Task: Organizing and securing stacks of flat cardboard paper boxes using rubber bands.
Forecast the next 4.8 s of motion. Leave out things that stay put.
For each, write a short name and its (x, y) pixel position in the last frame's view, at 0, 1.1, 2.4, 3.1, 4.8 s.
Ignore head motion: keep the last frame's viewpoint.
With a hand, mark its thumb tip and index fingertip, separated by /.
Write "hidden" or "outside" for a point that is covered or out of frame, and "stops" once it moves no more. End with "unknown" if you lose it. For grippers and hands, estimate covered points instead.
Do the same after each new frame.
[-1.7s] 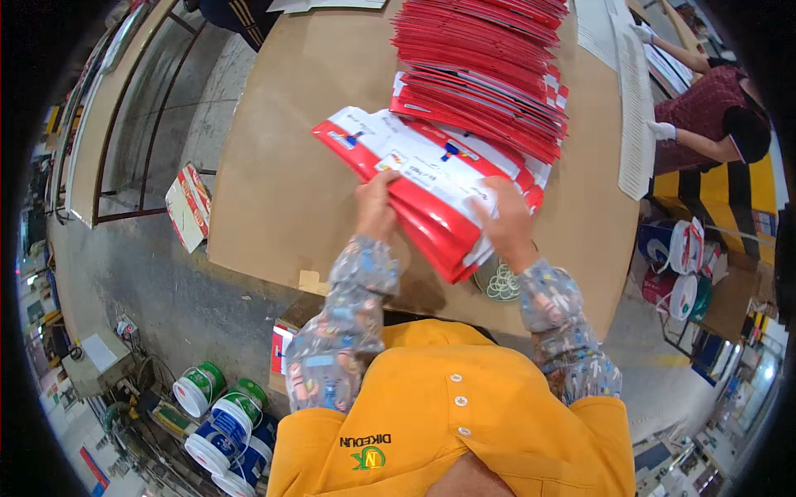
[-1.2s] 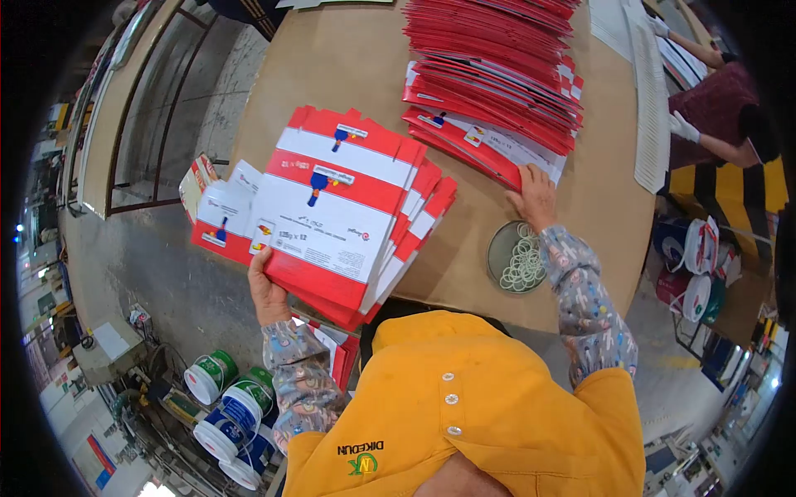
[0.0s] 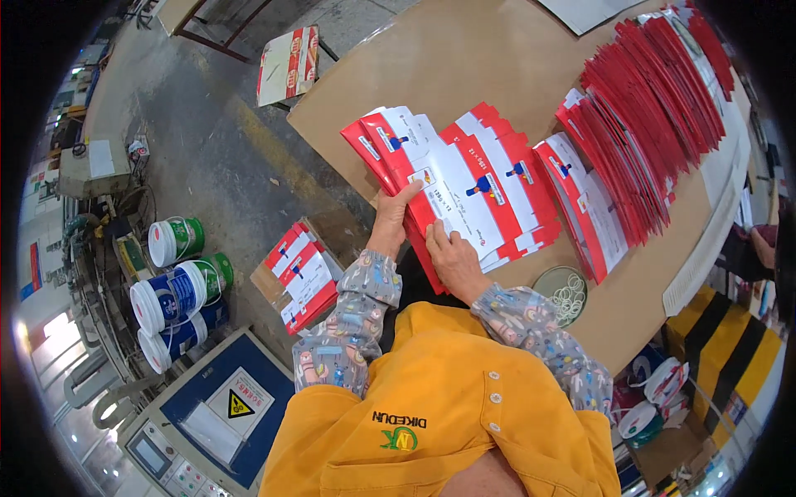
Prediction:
stack of flat red and white boxes: (454, 199) (463, 159) (450, 182) (464, 187) (471, 178)
left hand: (419, 184)/(410, 172) (443, 228)/(414, 144) (427, 145)/(405, 132) (441, 141)/(421, 153) (446, 143)/(422, 154)
right hand: (441, 252)/(434, 227) (468, 204)/(489, 131) (438, 155)/(466, 123) (448, 129)/(463, 118) (411, 263)/(396, 255)

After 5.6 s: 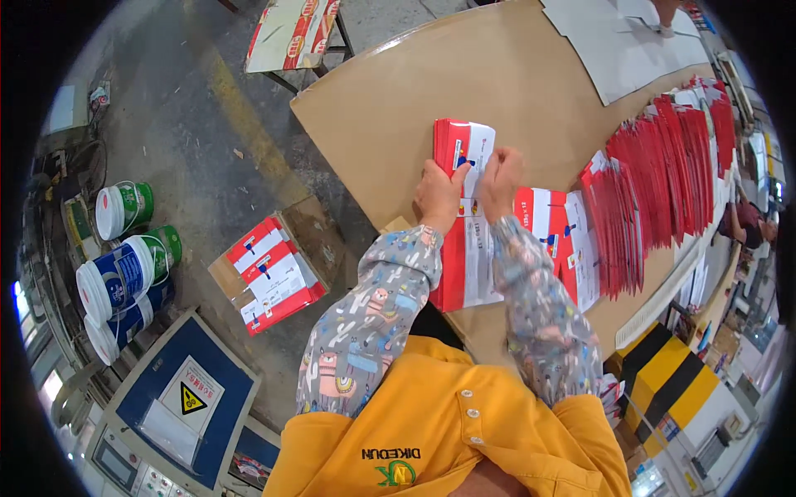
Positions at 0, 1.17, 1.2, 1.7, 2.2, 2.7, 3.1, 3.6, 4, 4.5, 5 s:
stack of flat red and white boxes: (473, 221) (527, 280) (529, 284) (539, 296) (541, 301) (538, 308) (536, 309) (532, 311) (531, 310) (524, 310) (530, 306)
left hand: (466, 168)/(436, 171) (504, 291)/(498, 243) (503, 292)/(499, 249) (504, 284)/(503, 254) (511, 286)/(502, 269) (513, 289)/(506, 274) (515, 292)/(508, 276) (513, 296)/(507, 278) (512, 293)/(506, 275) (513, 307)/(510, 272) (502, 312)/(505, 276)
right hand: (490, 158)/(494, 153) (515, 288)/(518, 268) (517, 291)/(521, 271) (552, 357)/(579, 361) (541, 348)/(549, 351) (540, 352)/(550, 358) (538, 353)/(560, 342) (544, 353)/(556, 349) (539, 350)/(557, 346) (490, 339)/(547, 307) (518, 341)/(566, 285)

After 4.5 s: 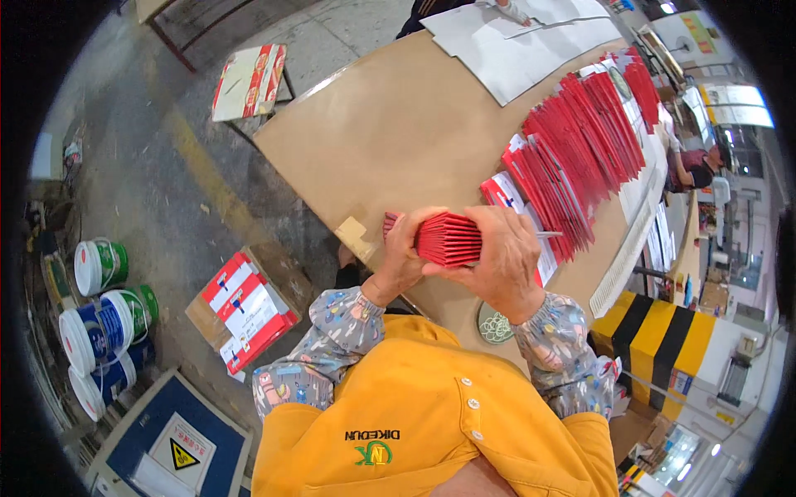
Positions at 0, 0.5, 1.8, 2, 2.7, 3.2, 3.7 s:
stack of flat red and white boxes: (458, 240) (467, 244) (446, 246) (456, 247) (458, 257) (465, 253) (479, 240)
white rubber band: hidden hidden (490, 307) (509, 315) (461, 202) (466, 195) (458, 243)
left hand: (454, 251)/(441, 221) (446, 262)/(437, 224) (405, 245)/(393, 212) (420, 245)/(408, 216) (452, 267)/(444, 206) (459, 269)/(453, 227) (471, 254)/(476, 215)
right hand: (431, 263)/(466, 213) (464, 272)/(491, 215) (482, 310)/(486, 312) (503, 317)/(501, 319) (470, 206)/(471, 202) (479, 186)/(477, 175) (497, 301)/(483, 297)

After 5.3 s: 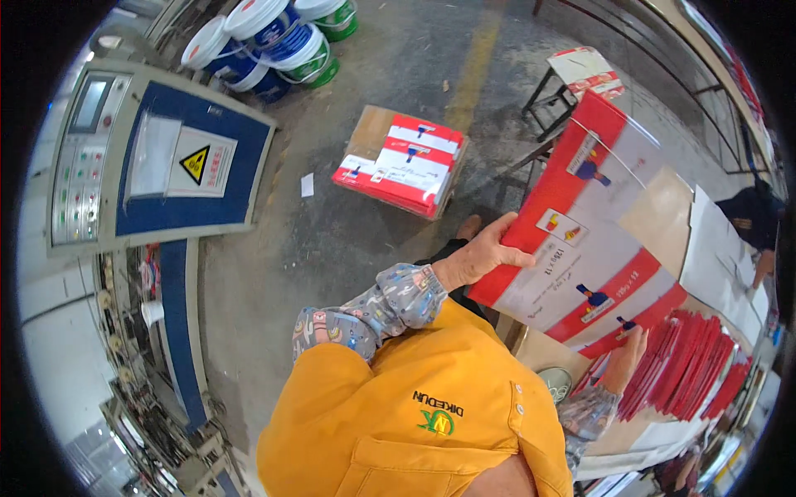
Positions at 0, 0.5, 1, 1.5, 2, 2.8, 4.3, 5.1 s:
stack of flat red and white boxes: (585, 248) (505, 146) (428, 162) (402, 131) (384, 159) (384, 164) (384, 167) (424, 150)
left hand: (531, 260)/(534, 227) (465, 185)/(451, 166) (378, 156)/(374, 142) (343, 150)/(340, 149) (363, 196)/(361, 198) (366, 202)/(360, 205) (372, 191)/(363, 193) (329, 173)/(312, 171)
right hand: (638, 331)/(638, 315) (537, 221)/(561, 175) (441, 167)/(431, 142) (436, 104)/(441, 96) (406, 128)/(411, 127) (409, 142)/(414, 128) (409, 140)/(417, 125) (550, 274)/(570, 272)

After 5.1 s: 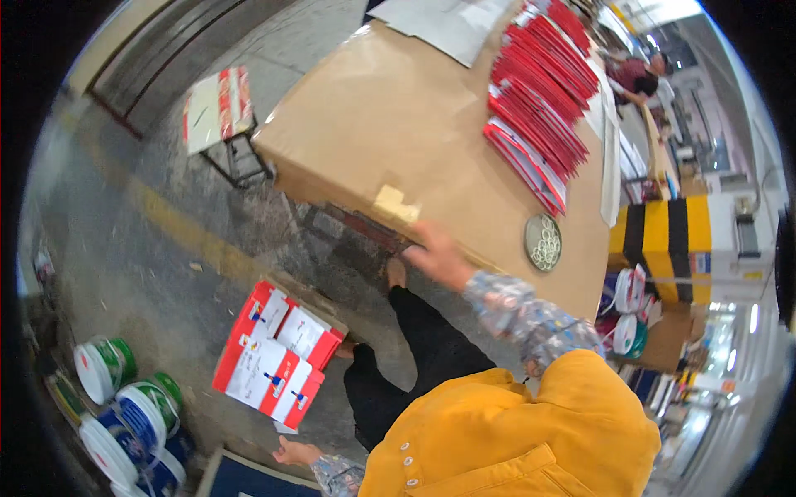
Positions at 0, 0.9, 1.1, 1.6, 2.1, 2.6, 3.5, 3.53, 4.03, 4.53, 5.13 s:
stack of flat red and white boxes: hidden (525, 155) (517, 157) (463, 186) (459, 178) (454, 185) (444, 191) (443, 191) (443, 193) (439, 193) (444, 174)
left hand: (280, 434)/(276, 446) (499, 180)/(489, 180) (506, 151)/(504, 161) (425, 174)/(414, 174) (421, 178)/(410, 177) (428, 186)/(418, 183) (407, 197)/(385, 194) (406, 197)/(385, 195) (404, 200)/(384, 198) (408, 197)/(387, 195) (396, 194)/(380, 189)
right hand: (409, 256)/(410, 232) (535, 184)/(531, 163) (512, 173)/(513, 164) (539, 149)/(552, 117) (546, 136)/(546, 129) (529, 150)/(527, 143) (538, 148)/(550, 132) (536, 150)/(548, 132) (547, 139)/(545, 130) (564, 129)/(563, 122) (430, 188)/(426, 168)

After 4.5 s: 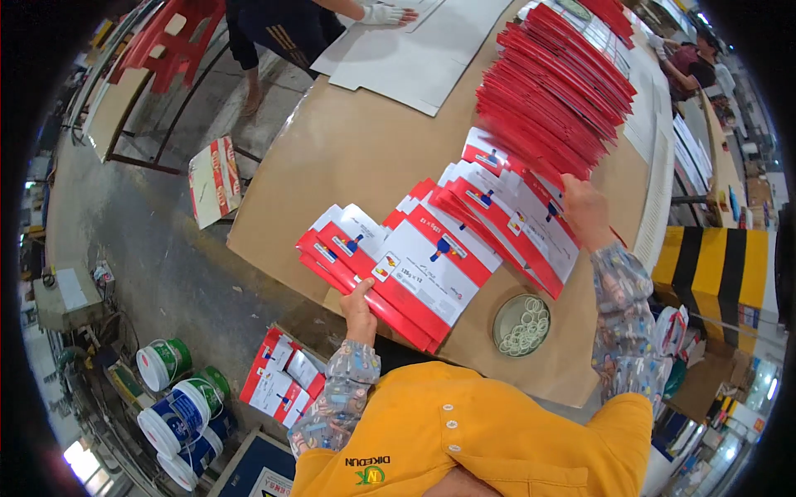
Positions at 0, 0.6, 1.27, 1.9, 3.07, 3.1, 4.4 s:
stack of flat red and white boxes: (410, 267) (406, 257) (394, 261) (385, 264) (375, 263) (373, 263) (443, 262)
left hand: (371, 280)/(357, 271) (357, 280)/(347, 270) (335, 268)/(330, 263) (325, 284)/(323, 278) (340, 276)/(325, 265) (338, 275)/(322, 264) (430, 295)/(377, 244)
right hand: (570, 190)/(569, 181) (381, 282)/(376, 263) (497, 278)/(503, 239) (540, 236)/(533, 208) (354, 306)/(355, 269) (356, 303)/(356, 264) (438, 276)/(437, 243)

